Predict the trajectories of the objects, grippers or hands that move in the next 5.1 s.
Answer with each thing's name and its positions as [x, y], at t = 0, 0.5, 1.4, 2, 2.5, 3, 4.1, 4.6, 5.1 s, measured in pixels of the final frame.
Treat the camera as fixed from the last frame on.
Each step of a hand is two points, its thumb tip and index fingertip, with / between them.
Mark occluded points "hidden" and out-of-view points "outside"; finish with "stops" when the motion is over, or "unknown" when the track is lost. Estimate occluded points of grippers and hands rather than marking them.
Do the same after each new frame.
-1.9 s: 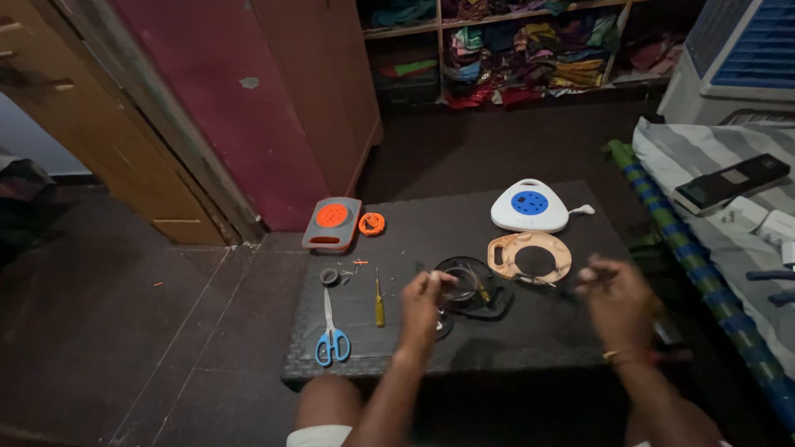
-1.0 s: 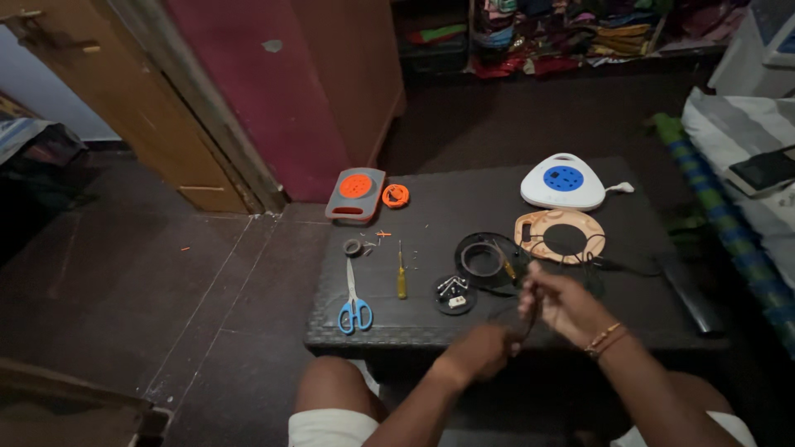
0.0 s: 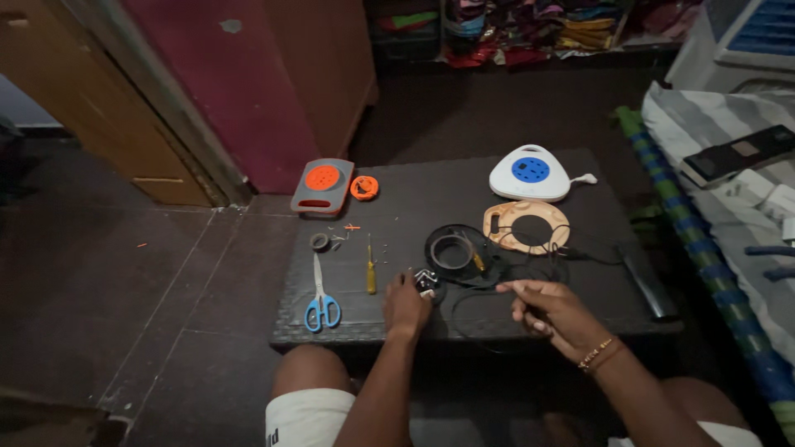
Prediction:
round black socket plate with white switch: [424, 284] [426, 287] [496, 311] [507, 299] [509, 301] [508, 303] [511, 307] [512, 306] [516, 301]
black power cord: [509, 283] [517, 280] [536, 276] [540, 267] [547, 266] [541, 268] [539, 269] [540, 266] [541, 263]
left hand: [432, 295]/[409, 271] [439, 295]/[405, 270] [507, 313]/[508, 296] [504, 292]/[505, 288] [502, 288]/[505, 289] [506, 288]/[504, 287] [519, 303]/[515, 293] [520, 306]/[515, 299] [508, 292]/[508, 296]
right hand: [520, 285]/[502, 292] [533, 289]/[520, 292] [529, 300]/[521, 298] [510, 296]/[510, 284] [520, 294]/[521, 280] [526, 292]/[521, 286] [529, 295]/[525, 280] [525, 299]/[525, 275] [527, 292]/[531, 263]

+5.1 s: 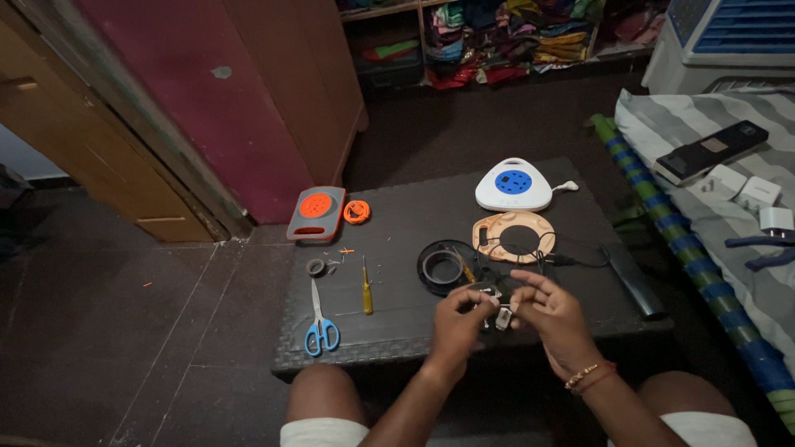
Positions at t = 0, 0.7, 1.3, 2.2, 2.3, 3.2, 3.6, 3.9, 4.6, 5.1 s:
round black socket plate with white switch: [493, 312] [496, 312] [499, 317] [501, 325] [501, 325] [495, 321] [498, 329] stops
left hand: [493, 304]/[493, 308] [510, 310]/[502, 312] [510, 317]/[505, 316] [509, 316]/[506, 315] [507, 315]/[505, 315] [499, 311]/[498, 312] [504, 315]/[502, 314] [491, 297]/[501, 309] [503, 311]/[502, 313] [501, 311]/[499, 315]
right hand: [511, 303]/[513, 274] [516, 301]/[512, 291] [523, 307]/[492, 285] [513, 311]/[510, 307] [515, 310]/[510, 306] [514, 311]/[507, 293] [510, 312]/[502, 307] [514, 307]/[508, 306] [512, 309]/[508, 303] [513, 310]/[503, 302]

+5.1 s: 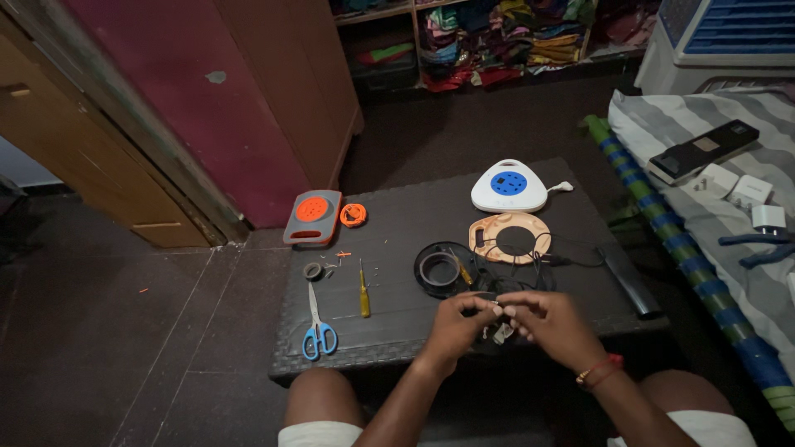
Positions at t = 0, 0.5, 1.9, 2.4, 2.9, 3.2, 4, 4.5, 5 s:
right hand: [510, 310]/[500, 302] [508, 314]/[507, 322] [522, 304]/[514, 293] [512, 314]/[493, 294] [505, 317]/[499, 313] [506, 311]/[500, 312] [504, 318]/[491, 307] [508, 313]/[502, 309] [503, 312]/[502, 308]

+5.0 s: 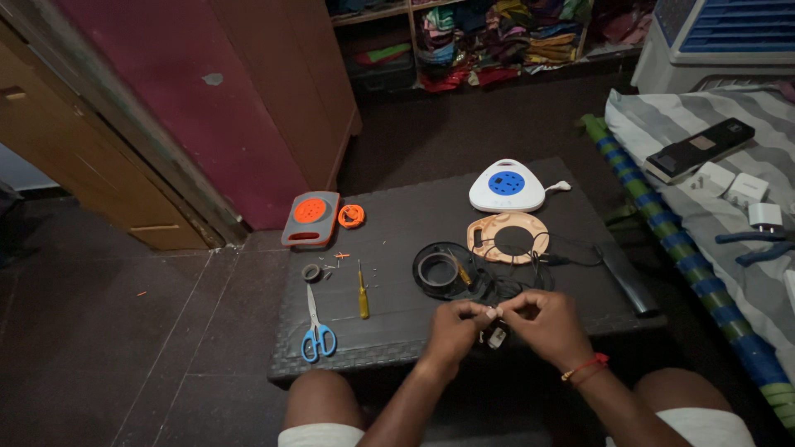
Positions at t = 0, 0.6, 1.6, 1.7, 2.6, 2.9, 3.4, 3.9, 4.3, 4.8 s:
round black socket plate with white switch: [491, 334] [490, 331] [484, 341] [484, 341] [487, 319] [486, 317] [482, 313] [482, 313] [481, 322] [485, 338]
right hand: [501, 312]/[501, 309] [500, 316]/[501, 316] [491, 327]/[490, 313] [490, 328]/[488, 315] [506, 319]/[503, 321] [507, 320]/[501, 326] [509, 321]/[500, 322] [504, 327]/[501, 326] [503, 333]/[504, 328] [509, 311]/[508, 307]

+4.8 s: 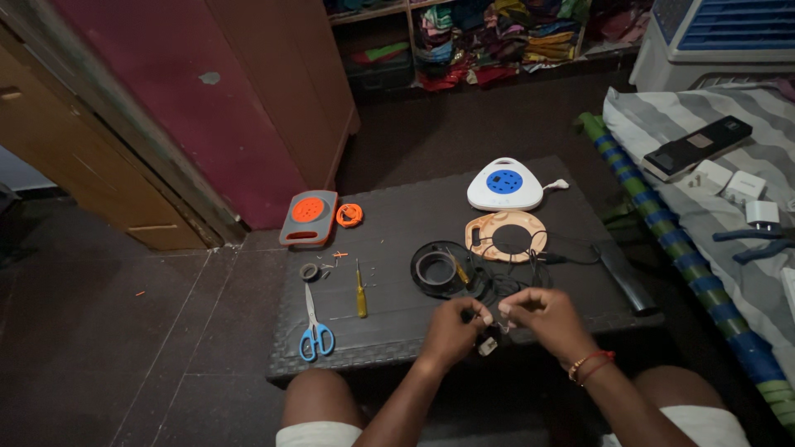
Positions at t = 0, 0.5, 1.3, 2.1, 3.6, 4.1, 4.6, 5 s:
round black socket plate with white switch: [482, 338] [479, 321] [474, 319] [443, 323] [450, 336] [461, 347] [453, 339] [463, 356]
black power cord: [513, 281] [515, 285] [507, 295] [488, 317] [495, 297] stops
left hand: [489, 318]/[486, 320] [481, 301]/[479, 303] [462, 286]/[466, 296] [431, 298]/[425, 292] [459, 310]/[453, 309] [459, 307]/[458, 321] [457, 309]/[455, 305] [455, 303]/[456, 316]
right hand: [506, 311]/[505, 307] [507, 304]/[514, 319] [481, 315]/[496, 327] [451, 287]/[458, 303] [482, 307]/[493, 320] stops

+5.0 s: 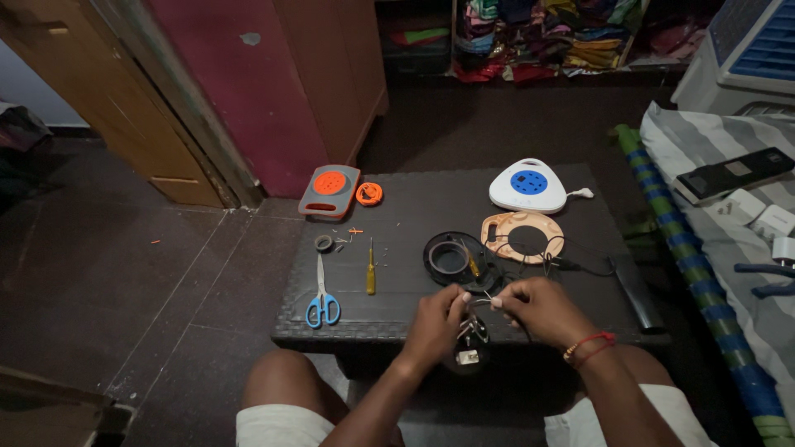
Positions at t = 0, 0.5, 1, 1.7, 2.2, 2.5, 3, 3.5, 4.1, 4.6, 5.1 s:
round black socket plate with white switch: [467, 345] [468, 345] [465, 322] [454, 296] [451, 298] [453, 297] [452, 299] [455, 300] [455, 301] [457, 302] [462, 304]
left hand: [467, 293]/[465, 306] [467, 293]/[466, 313] [453, 282]/[459, 285] [444, 288]/[438, 267] [449, 288]/[435, 266] [455, 292]/[446, 271] stops
right hand: [493, 301]/[498, 312] [492, 314]/[501, 313] [495, 300]/[499, 300] [492, 291]/[487, 299] [490, 298]/[492, 305] [489, 299]/[491, 301] [488, 305]/[490, 302] [490, 300]/[494, 303] [487, 301]/[489, 303] [491, 306]/[490, 306] [491, 296]/[491, 288]

